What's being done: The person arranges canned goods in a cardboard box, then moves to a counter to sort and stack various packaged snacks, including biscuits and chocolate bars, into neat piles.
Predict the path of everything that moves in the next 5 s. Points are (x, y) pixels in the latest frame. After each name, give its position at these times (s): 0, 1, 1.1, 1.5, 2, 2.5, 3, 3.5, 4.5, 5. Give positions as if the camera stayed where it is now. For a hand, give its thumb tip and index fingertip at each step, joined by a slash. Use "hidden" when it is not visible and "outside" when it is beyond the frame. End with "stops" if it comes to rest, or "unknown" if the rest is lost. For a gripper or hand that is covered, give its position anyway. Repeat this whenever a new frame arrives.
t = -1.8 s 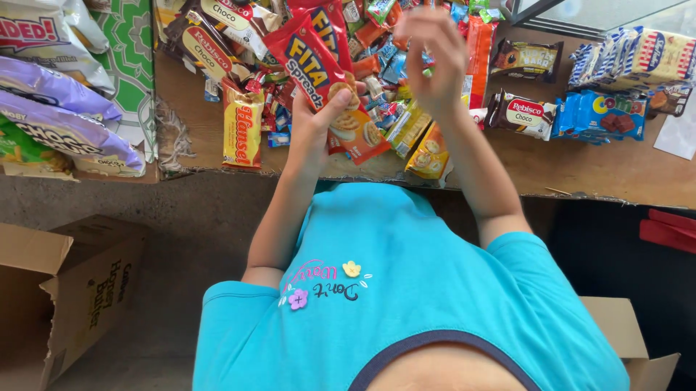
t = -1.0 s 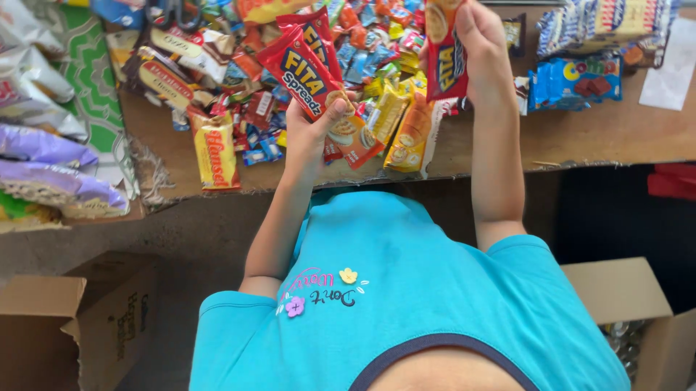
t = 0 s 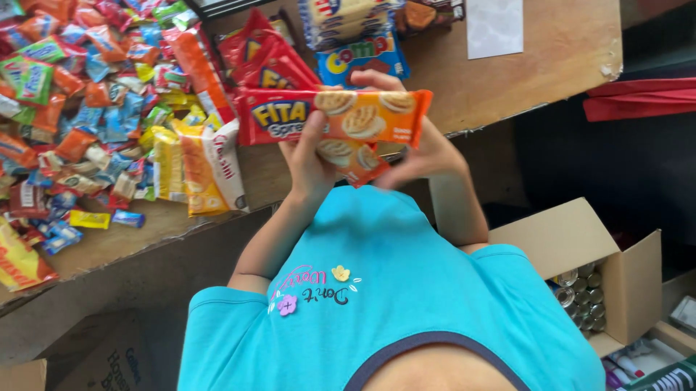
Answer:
bunch of red Fita Spreadz packs: (299, 92) (396, 50) (407, 49) (425, 58) (489, 27) (467, 15) outside (437, 21) stops
red-orange Fita Spreadz pack: (332, 116) (481, 94) (449, 89) (459, 69) (513, 29) (478, 21) outside (448, 19) stops
yellow snack cake pack: (167, 163) (167, 163) (167, 163) (167, 163) (167, 163) (167, 163) (167, 163) (167, 163) (154, 153) (76, 141)
orange-white Crossini pack: (212, 165) (212, 165) (212, 165) (212, 165) (212, 165) (212, 165) (212, 165) (212, 165) (202, 143) (216, 160)
left hand: (321, 117)/(321, 90) (408, 61)/(391, 43) (416, 63)/(400, 44) (424, 73)/(426, 56) (449, 92)/(441, 62) (439, 96)/(434, 75) (427, 98)/(422, 74) (232, 111)/(219, 97) (215, 162)/(166, 130) (105, 128)/(136, 101)
right hand: (374, 175)/(372, 94) (487, 88)/(455, 68) (457, 101)/(441, 76) (455, 87)/(454, 59) outside/(514, 4) outside outside (335, 45)/(341, 8) (211, 154)/(214, 104) (245, 160)/(248, 156)

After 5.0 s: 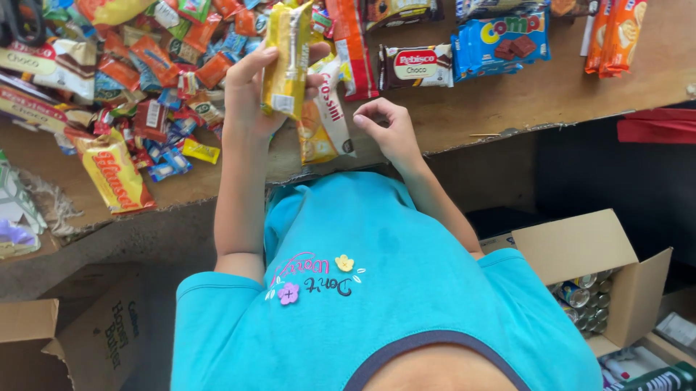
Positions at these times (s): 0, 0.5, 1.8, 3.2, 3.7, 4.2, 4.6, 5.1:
yellow snack cake pack: (287, 60) (437, 3) (383, 36) stops
orange-white Crossini pack: (324, 114) (331, 129) outside stops
yellow Hansel biscuit pack: (113, 172) (113, 172) (113, 172) (174, 124) (353, 109) (386, 111) (370, 152) (513, 146)
yellow Hansel biscuit pack: (111, 8) (111, 8) hidden hidden (377, 86) (494, 101) (492, 66) (543, 79)
left hand: (275, 54)/(298, 32) (397, 29)/outside (303, 1)/outside (158, 115)/(139, 96) (348, 87)/(328, 65) (375, 95)/(359, 80) (360, 140)/(340, 123) (472, 145)/(455, 126)
right hand: (356, 120)/(356, 116) (348, 145)/(356, 135) (372, 44)/outside unknown

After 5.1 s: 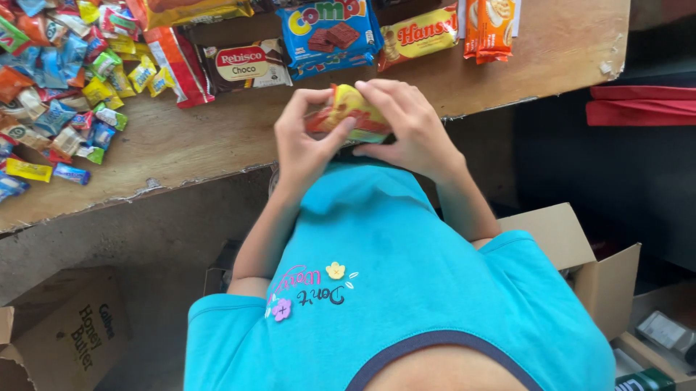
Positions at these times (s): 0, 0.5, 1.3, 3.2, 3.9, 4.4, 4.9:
yellow Hansel biscuit pack: (350, 114) (436, 47) (420, 46) (504, 11) stops
brown Rebisco Choco pack: hidden hidden hidden hidden outside outside (68, 118)
yellow Rebisco cracker pack: hidden hidden hidden hidden (129, 48) (187, 62) (187, 62)
left hand: (350, 119)/(330, 96) (369, 126)/(368, 102) (220, 93)/(208, 71) unknown
right hand: (363, 142)/(365, 82) (440, 70)/(427, 18) (415, 87)/(420, 12) (171, 139)/(138, 96) (121, 89)/(30, 36) (178, 131)/(155, 101) (92, 103)/(82, 7)

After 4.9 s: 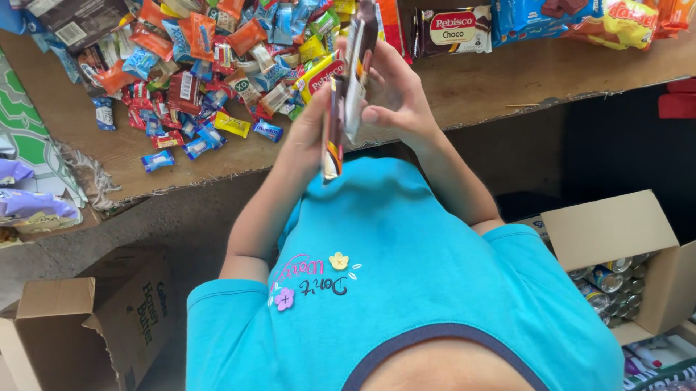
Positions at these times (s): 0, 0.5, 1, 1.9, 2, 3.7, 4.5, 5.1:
brown Rebisco Choco pack: (360, 60) (493, 42) (503, 40) hidden hidden hidden hidden hidden
brown Rebisco Choco pack: (333, 128) (442, 112) (486, 101) (562, 24) (558, 24) outside stops
yellow Rebisco cracker pack: (320, 78) (320, 78) (320, 78) (320, 78) (320, 78) (323, 34) (341, 67) (478, 94)
yellow Rebisco cracker pack: hidden hidden hidden hidden hidden outside (361, 84) (494, 110)
left hand: (322, 83)/(349, 83) (418, 88)/(423, 76) (425, 80)/(416, 58) (407, 69)/(391, 39) (398, 71)/(382, 36) (329, 64)/(300, 35) (350, 96)/(327, 67) (489, 124)/(480, 79)
right hand: (364, 115)/(362, 35) (474, 76)/(519, 8) (513, 62)/(507, 14) (516, 47)/outside (513, 48)/outside outside (371, 90)/(394, 63) (508, 101)/(520, 77)

